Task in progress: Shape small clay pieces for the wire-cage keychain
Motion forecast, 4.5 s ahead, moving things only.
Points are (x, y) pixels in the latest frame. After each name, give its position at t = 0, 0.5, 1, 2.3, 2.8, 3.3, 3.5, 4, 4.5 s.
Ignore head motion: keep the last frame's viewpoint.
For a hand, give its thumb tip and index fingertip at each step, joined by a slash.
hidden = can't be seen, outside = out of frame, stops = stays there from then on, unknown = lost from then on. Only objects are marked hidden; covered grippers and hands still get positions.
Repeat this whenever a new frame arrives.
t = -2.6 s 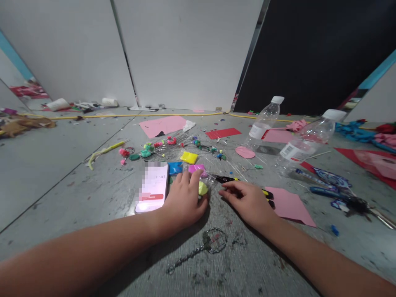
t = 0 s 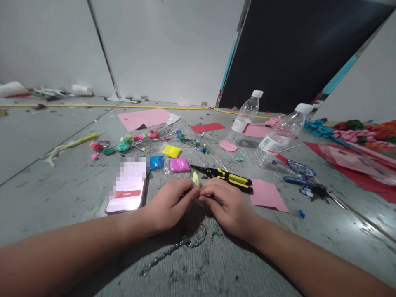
bag of pale yellow clay: (196, 180) (196, 184) (196, 182) (196, 171) (195, 177) (195, 181) (196, 185) (191, 174) (184, 172)
small pale yellow clay piece: hidden hidden hidden hidden hidden hidden hidden (227, 161) (219, 173)
left hand: (198, 189)/(191, 204) (194, 192)/(182, 202) (193, 185)/(183, 197) (193, 182)/(189, 170) (196, 184)/(194, 185) (196, 187)/(193, 187) (198, 190)/(197, 189) (192, 180)/(190, 178) unknown
right hand: (201, 195)/(199, 204) (210, 180)/(207, 186) (207, 177)/(201, 180) (212, 180)/(199, 181) (202, 183)/(198, 185) (196, 189)/(197, 193) (197, 193)/(203, 197) (227, 159)/(224, 164) (207, 174)/(211, 173)

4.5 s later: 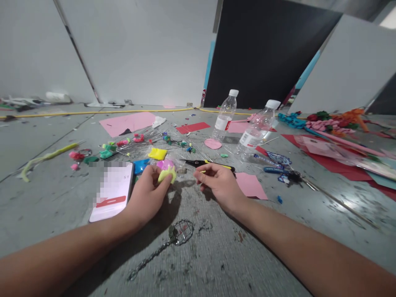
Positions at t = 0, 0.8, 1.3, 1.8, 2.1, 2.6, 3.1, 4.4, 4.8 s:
bag of pale yellow clay: (169, 174) (160, 172) (174, 181) (172, 191) (172, 192) (177, 196) (175, 199) (171, 184) (166, 186)
small pale yellow clay piece: (202, 172) hidden hidden hidden hidden hidden hidden (193, 179) (193, 187)
right hand: (190, 174)/(195, 172) (184, 180)/(191, 184) (184, 188)/(188, 191) (185, 194)/(183, 201) (185, 194)/(179, 196) (183, 195)/(181, 200) (179, 207)/(179, 213) (184, 180)/(193, 190) (186, 175)/(189, 189)

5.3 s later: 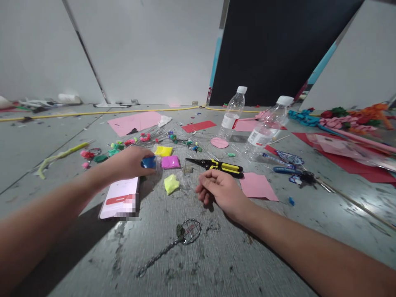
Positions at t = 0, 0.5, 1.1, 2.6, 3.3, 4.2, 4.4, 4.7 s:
bag of blue clay: (148, 163) (181, 185) (186, 190) (184, 184) (183, 190) (173, 176) (163, 167) (161, 168)
small pale yellow clay piece: hidden hidden hidden hidden hidden (222, 178) (213, 181) (212, 180)
small blue clay piece: hidden hidden hidden hidden hidden (215, 170) (202, 175) (196, 178)
left hand: (156, 169)/(153, 165) (186, 191)/(189, 171) (196, 199)/(185, 205) (193, 195)/(178, 210) (179, 193)/(182, 188) (173, 184)/(168, 172) (168, 170)/(161, 166) (190, 179)/(186, 174)
right hand: (193, 177)/(200, 183) (195, 182)/(200, 194) (194, 198)/(202, 204) (195, 196)/(192, 202) (191, 195)/(189, 201) (211, 168)/(218, 177) (203, 169)/(209, 178) (196, 178)/(199, 185)

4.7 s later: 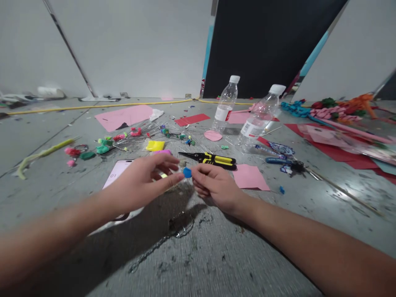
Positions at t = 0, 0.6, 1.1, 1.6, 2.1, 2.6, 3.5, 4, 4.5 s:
bag of pale yellow clay: (163, 175) (163, 175) (170, 182) (173, 187) (177, 192) (176, 190) (164, 179) (155, 188) (155, 188)
small blue clay piece: (187, 172) hidden hidden hidden hidden hidden hidden hidden (121, 185)
left hand: (181, 174)/(177, 168) (164, 170)/(163, 173) (178, 189)/(171, 186) (175, 190)/(175, 187) (182, 200)/(174, 196) (180, 194)/(175, 195) (169, 189)/(165, 180) (111, 159)/(115, 156) (123, 169)/(133, 167)
right hand: (187, 173)/(190, 180) (184, 172)/(188, 176) (179, 180)/(176, 182) (180, 189)/(180, 193) (183, 190)/(187, 197) (181, 198)/(185, 200) (190, 157)/(190, 156) unknown

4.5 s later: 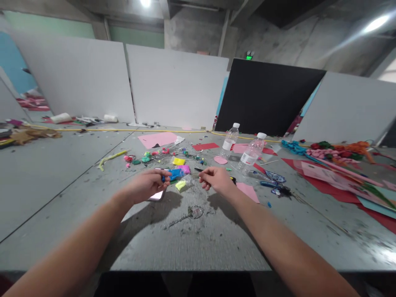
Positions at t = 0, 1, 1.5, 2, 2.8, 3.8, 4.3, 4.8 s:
small pale yellow clay piece: hidden (182, 183) (192, 179) (200, 188) (210, 186) (207, 189) stops
right hand: (194, 174)/(193, 172) (181, 191)/(179, 191) (195, 175)/(196, 175) (209, 182)/(209, 178) (212, 175)/(213, 171) (205, 189)/(206, 185) (202, 184)/(203, 178) (204, 182)/(206, 179)

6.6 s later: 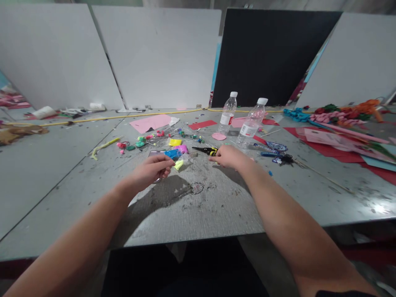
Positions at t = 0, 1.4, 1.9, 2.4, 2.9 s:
small pale yellow clay piece: (210, 159) (185, 164) (183, 169) (182, 174) (179, 171)
right hand: (210, 161)/(211, 158) (181, 160)/(184, 166) (177, 172)/(181, 175) (179, 178)/(178, 173) (177, 171)/(179, 170)

